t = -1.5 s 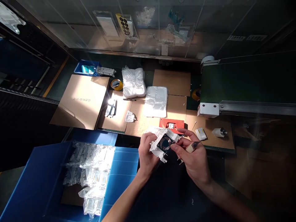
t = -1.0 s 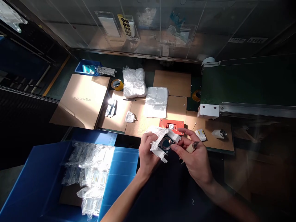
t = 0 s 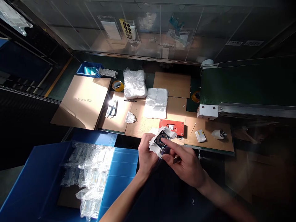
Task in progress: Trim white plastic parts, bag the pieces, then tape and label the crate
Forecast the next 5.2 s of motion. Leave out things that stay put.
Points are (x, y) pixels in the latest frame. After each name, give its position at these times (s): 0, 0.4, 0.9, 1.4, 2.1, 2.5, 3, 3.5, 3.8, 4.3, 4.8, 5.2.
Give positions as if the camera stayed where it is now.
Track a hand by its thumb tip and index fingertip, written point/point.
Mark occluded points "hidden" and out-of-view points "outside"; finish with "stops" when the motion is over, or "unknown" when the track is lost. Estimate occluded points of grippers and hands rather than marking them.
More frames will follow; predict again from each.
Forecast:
white plastic housing: (162, 142) (159, 141) (181, 123) (175, 127) (169, 127) (163, 124) (127, 150) (122, 157) (124, 157) (124, 157) (133, 152) (149, 150)
cream utility knife: (178, 158) (192, 144) (196, 117) (193, 122) (190, 129) hidden hidden hidden hidden (163, 109) (156, 132) (167, 138)
clear plastic bag: hidden hidden hidden hidden hidden hidden (152, 103) (152, 103) (153, 104) (152, 106) (150, 126) (157, 129)
left hand: (162, 144)/(159, 143) (164, 143)/(159, 135) (160, 143)/(160, 139) (151, 143)/(151, 140) (140, 136)/(141, 134) (144, 136)/(142, 133) (122, 145)/(125, 139) (117, 150)/(124, 144) (120, 156)/(125, 145) (120, 153)/(124, 146) (131, 148)/(134, 139) (148, 146)/(150, 138)
right hand: (165, 159)/(161, 141) (181, 144)/(180, 132) (186, 131)/(192, 117) (181, 133)/(180, 119) (173, 137)/(169, 123) (170, 129)/(174, 115) (149, 115)/(152, 115) (150, 116)/(153, 115) (150, 117)/(153, 115) (153, 116)/(155, 115) (145, 130)/(149, 128) (155, 138)/(157, 138)

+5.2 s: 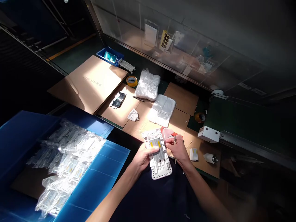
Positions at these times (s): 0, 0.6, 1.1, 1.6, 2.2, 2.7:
white plastic housing: (158, 154) (157, 147) (167, 154) (166, 152) (171, 151) (167, 150)
cream utility knife: (175, 147) (201, 152) (206, 138) (182, 166) (183, 152) hidden
clear plastic bag: (167, 136) (180, 149) (186, 142) (173, 146) (171, 149) (167, 155)
left hand: (159, 149)/(160, 142) (160, 145)/(159, 136) (171, 156)/(174, 138) (167, 137)/(165, 135) (169, 145)/(165, 152) (161, 136)/(166, 141)
right hand: (164, 144)/(165, 144) (192, 143)/(192, 143) (186, 152)/(182, 149) (173, 168)/(168, 156) (174, 152)/(177, 155) (174, 160)/(169, 159)

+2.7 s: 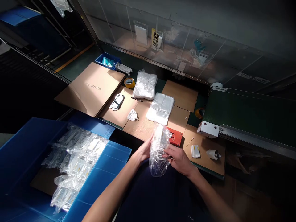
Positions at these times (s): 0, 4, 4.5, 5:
white plastic housing: hidden outside (159, 143) (152, 160)
cream utility knife: hidden outside (190, 142) (175, 134)
right hand: (165, 156)/(161, 155) outside (182, 141)/(180, 137) (166, 138)/(166, 131)

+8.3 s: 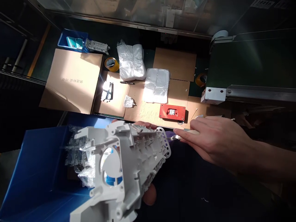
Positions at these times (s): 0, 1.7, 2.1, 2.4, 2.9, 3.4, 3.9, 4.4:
white plastic housing: hidden hidden hidden (129, 137) (140, 130) (160, 134) (166, 136) (166, 137)
cream utility knife: (187, 133) (192, 136) (193, 135) (192, 135) (189, 125) (182, 130) (180, 128) (184, 129)
right hand: (188, 138)/(180, 134) (193, 142)/(185, 137) (193, 140)/(182, 135) (192, 139)/(180, 134) (193, 126)/(189, 127) (192, 131)/(179, 127) (183, 181)/(166, 162) (184, 182)/(168, 160)

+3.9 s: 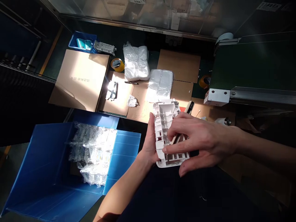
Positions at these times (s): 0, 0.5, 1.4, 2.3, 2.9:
white plastic housing: (167, 133) (168, 134) (151, 123) (145, 111) (144, 109)
cream utility knife: (182, 125) (186, 125) (196, 112) (192, 131) (192, 129)
left hand: (154, 112)/(174, 119) (155, 113)/(173, 121) (142, 111)/(156, 111) (156, 114)/(143, 102) (156, 112)/(140, 99)
right hand: (184, 176)/(167, 157) (184, 176)/(169, 155) (193, 115)/(190, 109) (184, 133)/(187, 117) (182, 129)/(185, 115)

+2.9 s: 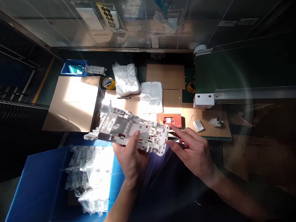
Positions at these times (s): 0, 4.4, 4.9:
white plastic housing: (130, 129) (172, 145) (186, 135)
cream utility knife: (178, 141) (193, 123) (219, 134)
thin wooden stick: (191, 120) hidden (228, 122)
left hand: (141, 130)/(126, 121) (165, 132)/(168, 130) (178, 122)/(179, 122)
right hand: (169, 142)/(170, 128) (185, 117)/(187, 118) (216, 124)/(214, 127)

